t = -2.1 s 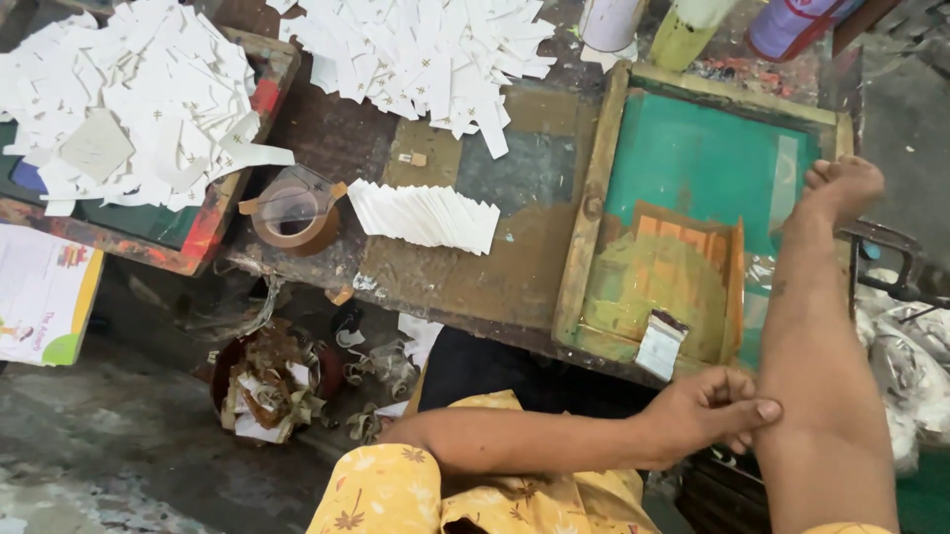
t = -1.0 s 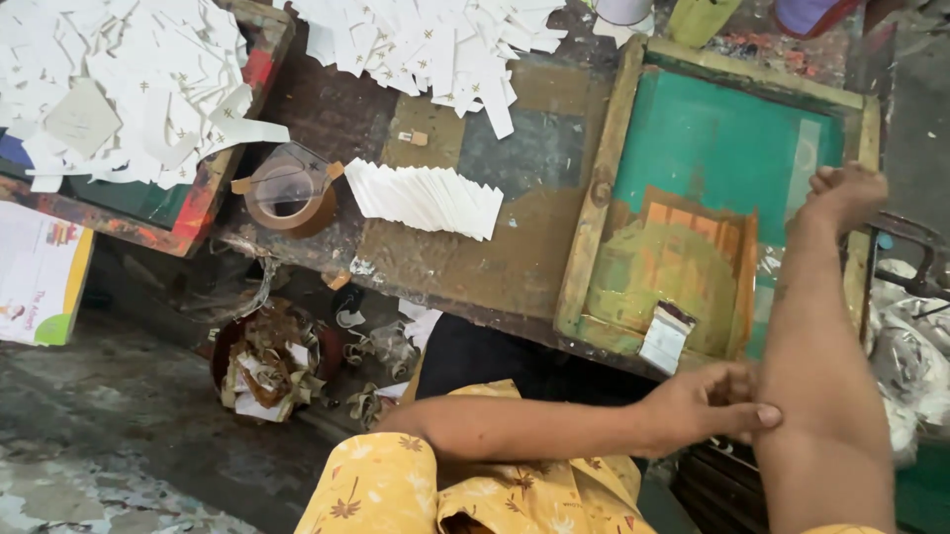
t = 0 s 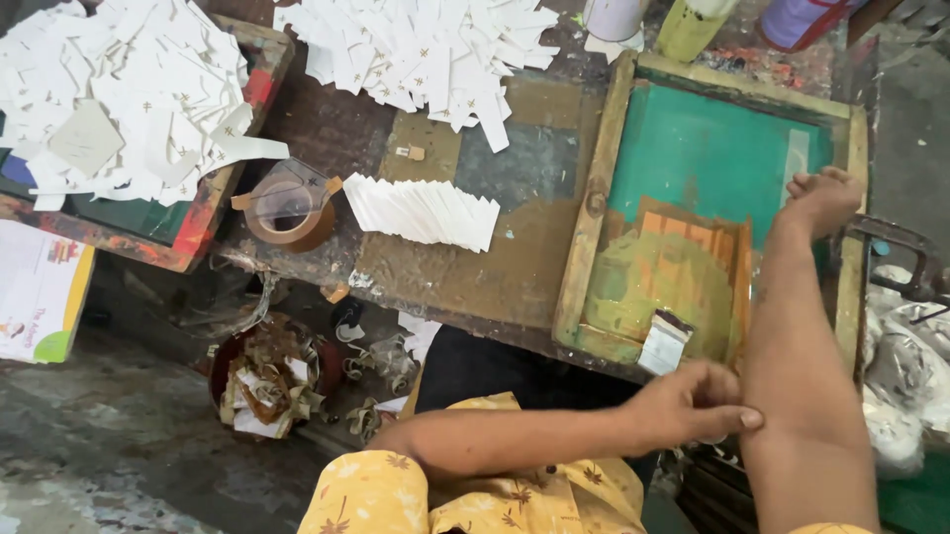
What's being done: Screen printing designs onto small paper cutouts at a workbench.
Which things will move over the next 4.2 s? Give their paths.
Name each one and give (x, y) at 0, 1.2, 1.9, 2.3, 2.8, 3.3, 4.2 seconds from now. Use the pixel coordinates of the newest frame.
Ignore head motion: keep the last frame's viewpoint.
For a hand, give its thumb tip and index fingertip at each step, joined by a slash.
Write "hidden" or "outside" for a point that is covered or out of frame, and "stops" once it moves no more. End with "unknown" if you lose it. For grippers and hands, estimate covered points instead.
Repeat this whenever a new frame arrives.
fanned stack of white paper cutouts: (423, 212) (423, 212) (453, 176) (509, 196) (510, 211) (515, 213) (513, 201)
left hand: (750, 420)/(721, 414) (617, 357)/(611, 314) (480, 206)/(405, 172) (500, 239)/(475, 195) (516, 258)/(466, 195) (511, 244)/(473, 191) (517, 222)/(472, 173)
right hand: (823, 179)/(828, 168) (718, 153)/(721, 147) (488, 249)/(486, 212) (514, 205)/(539, 156) (535, 192)/(528, 161) (511, 204)/(510, 181) (570, 288)/(589, 239)

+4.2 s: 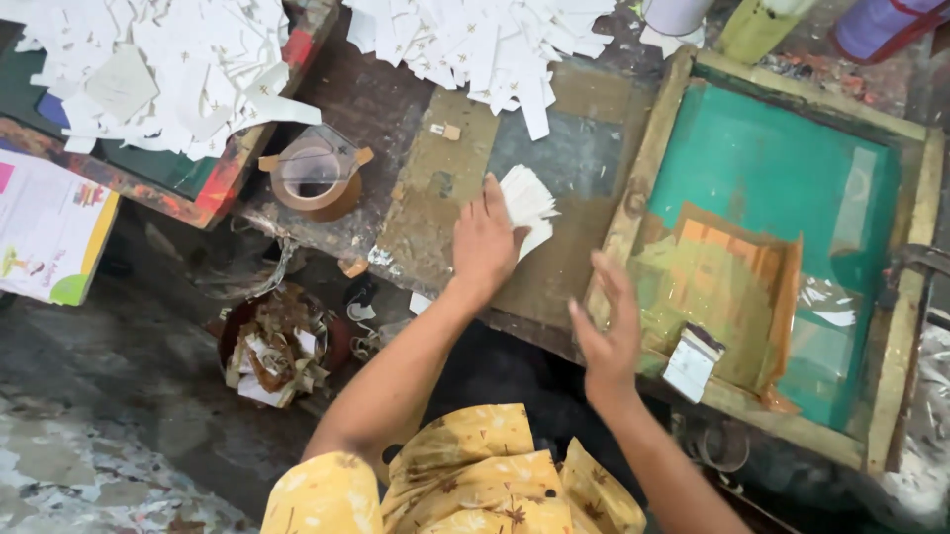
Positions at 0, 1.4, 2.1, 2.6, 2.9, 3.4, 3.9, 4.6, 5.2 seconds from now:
wooden screen printing frame with green mesh: (764, 252) (764, 252) (764, 252) (764, 252) (784, 266) outside (936, 343) (921, 351) (764, 266)
small white squeegee: (692, 363) (709, 357) (743, 377) (687, 358) (700, 366) (823, 412) outside outside (685, 358)
white V-shaped paper cutout: hidden hidden hidden hidden hidden hidden (608, 276) (642, 291) (608, 240)
left hand: (527, 228)/(486, 174) (625, 347)/(586, 290) (618, 316)/(591, 277) (617, 323)/(592, 282) (642, 342)/(626, 297) (553, 237)/(512, 186) (642, 362)/(629, 295) (658, 388)/(663, 316) (609, 328)/(588, 277)
right hand: (574, 305)/(598, 257) (703, 391)/(710, 355) (743, 399)/(734, 363) (689, 382)/(691, 353) (714, 398)/(718, 377) outside outside outside (700, 392)/(694, 361)

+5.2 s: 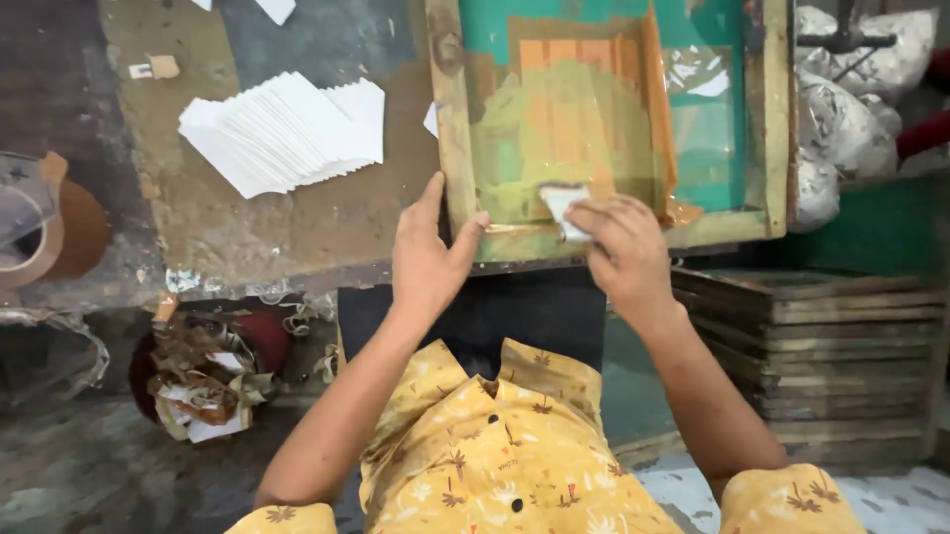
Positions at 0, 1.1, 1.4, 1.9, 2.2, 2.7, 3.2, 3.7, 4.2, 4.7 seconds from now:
wooden screen printing frame with green mesh: (606, 67) (705, 71) (778, 75) (760, 77) (761, 80) (604, 72) (604, 72) (712, 67) (777, 71) (761, 73)
small white squeegee: (568, 211) (765, 168) (853, 171) (830, 155) (835, 154) (549, 226) (516, 216) (772, 178) (840, 163) (835, 158)
white V-shaped paper cutout: (432, 119) (485, 160) hidden hidden hidden hidden hidden hidden hidden hidden
white V-shaped paper cutout: hidden hidden hidden (467, 140) (500, 147) (431, 125) (431, 125) (482, 165) hidden hidden
white V-shaped paper cutout: hidden hidden hidden hidden hidden hidden hidden hidden (405, 138) (424, 137)
left hand: (482, 219)/(433, 173) (455, 147)/(426, 105) (384, 105)/(307, 55) (538, 215)/(502, 145) (571, 245)/(538, 166) (484, 213)/(439, 172) (482, 217)/(433, 173) (455, 161)/(425, 114) (484, 207)/(426, 151) (472, 175)/(463, 144)
right hand: (595, 240)/(576, 212) (770, 219)/(785, 196) (855, 227)/(882, 194) (837, 215)/(857, 178) (841, 216)/(873, 183) (574, 246)/(555, 225) (537, 248)/(512, 224) (780, 228)/(797, 203) (846, 220)/(870, 194) (845, 218)/(867, 182)

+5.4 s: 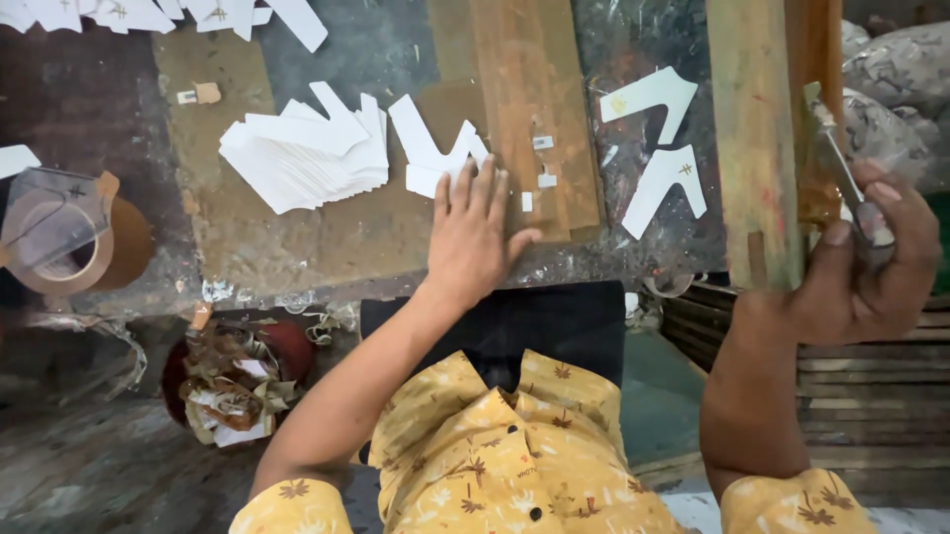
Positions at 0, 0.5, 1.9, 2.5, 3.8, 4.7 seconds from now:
wooden screen printing frame with green mesh: (772, 89) (769, 97) (613, 88) (705, 85) (689, 90) (601, 83)
small white squeegee: (845, 166) (836, 172) (525, 211) (762, 185) (700, 202) (518, 222)
white V-shaped paper cutout: (463, 163) (469, 185) (442, 141) (494, 176) hidden hidden
white V-shaped paper cutout: (426, 156) (405, 118) stops
left hand: (534, 229)/(499, 166) (546, 256)/(506, 183) (488, 229)/(446, 186) (466, 173)/(442, 142) (552, 240)/(532, 167) (479, 222)/(440, 176)
right hand: (829, 221)/(852, 204) (854, 230)/(876, 199) (544, 247)/(519, 222) (765, 225)/(780, 208) (708, 230)/(717, 206) (547, 256)/(520, 229)

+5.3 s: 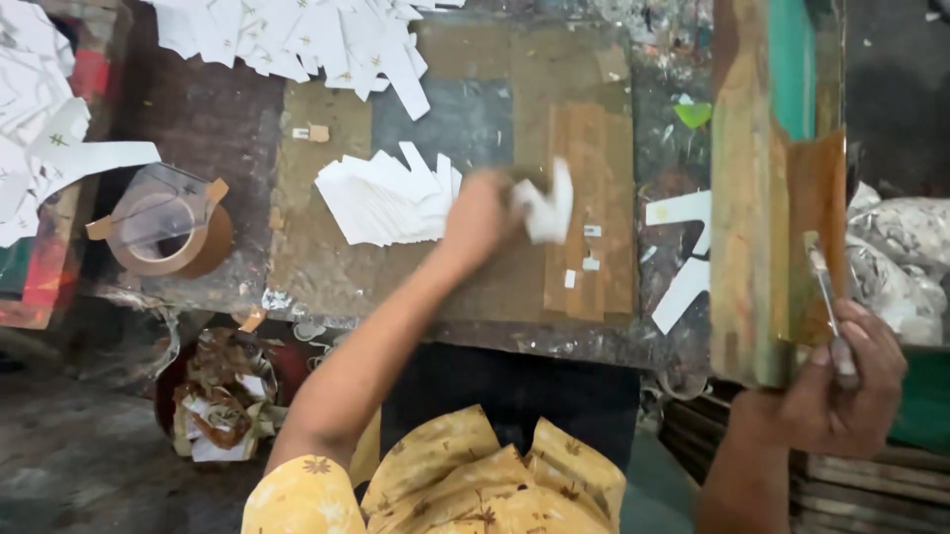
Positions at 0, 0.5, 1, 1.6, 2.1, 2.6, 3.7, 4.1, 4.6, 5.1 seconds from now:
wooden screen printing frame with green mesh: (779, 171) (791, 161) (809, 206) (736, 186) (676, 187) (700, 177) (795, 204) (792, 205) (671, 181) (671, 181)
small white squeegee: (830, 307) (837, 289) (869, 302) (724, 280) (585, 246) (660, 284) (847, 288) (841, 289) (592, 302) (570, 294)
white V-shaped paper cutout: hidden hidden hidden hidden hidden hidden (545, 214) (564, 234) (509, 199) (509, 199)
left hand: (521, 208)/(509, 190) (430, 175)/(437, 150) (578, 299)/(560, 234) (595, 284)/(581, 219) (541, 280)/(510, 234) (571, 267)/(561, 217) (597, 288)/(575, 222) (608, 335)/(592, 264) (540, 277)/(508, 235) (538, 283)/(506, 236)
right hand: (831, 349)/(848, 328) (847, 330)/(863, 309) (879, 347)/(894, 322) (734, 306)/(737, 290) (601, 279)/(582, 259) (676, 308)/(673, 290) (856, 330)/(874, 308) (844, 332)/(870, 309) (617, 330)/(599, 301) (591, 327)/(570, 299)

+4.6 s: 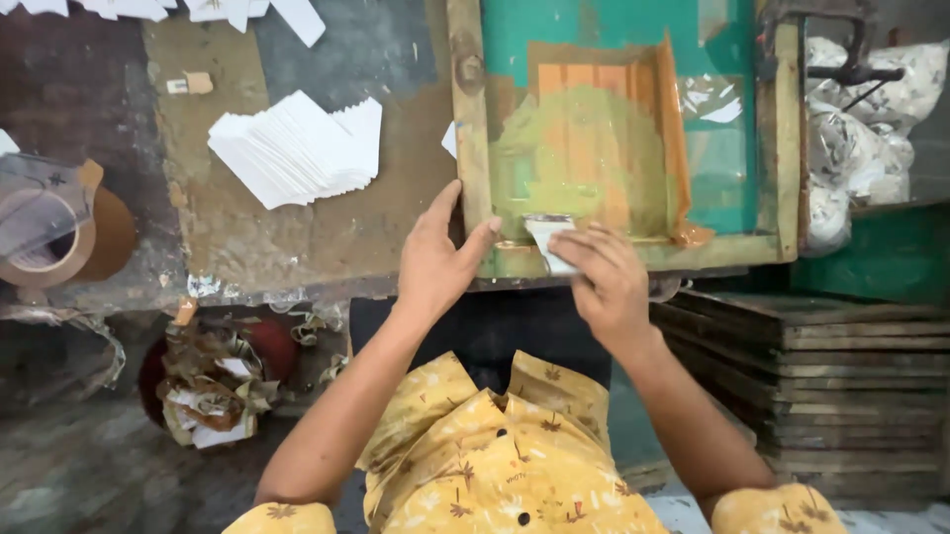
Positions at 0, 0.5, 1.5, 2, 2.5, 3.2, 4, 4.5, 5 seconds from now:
wooden screen printing frame with green mesh: (619, 92) (619, 92) (761, 100) (764, 97) (641, 95) (631, 97) (760, 98) (747, 98) (680, 94)
small white squeegee: (554, 242) (531, 237) (822, 189) (826, 186) (597, 210) (535, 232) (822, 198) (811, 186) (693, 191)
white V-shaped paper cutout: hidden hidden (422, 155) (507, 149) (460, 142) (460, 142) (355, 21) hidden hidden
white V-shaped paper cutout: hidden hidden hidden hidden hidden hidden hidden (490, 152) (513, 166)
left hand: (495, 224)/(457, 182) (496, 230)/(454, 183) (495, 222)/(445, 167) (579, 232)/(550, 155) (515, 218)/(497, 160) (501, 232)/(459, 187) (401, 143)/(334, 97) (554, 223)/(526, 155) (538, 226)/(512, 155)
right hand: (584, 268)/(561, 240) (557, 268)/(531, 242) (828, 247)/(841, 215) (832, 241)/(857, 208) (620, 241)/(603, 219) (562, 261)/(536, 239) (825, 253)/(845, 223) (819, 237)/(843, 212) (717, 218)/(717, 196)

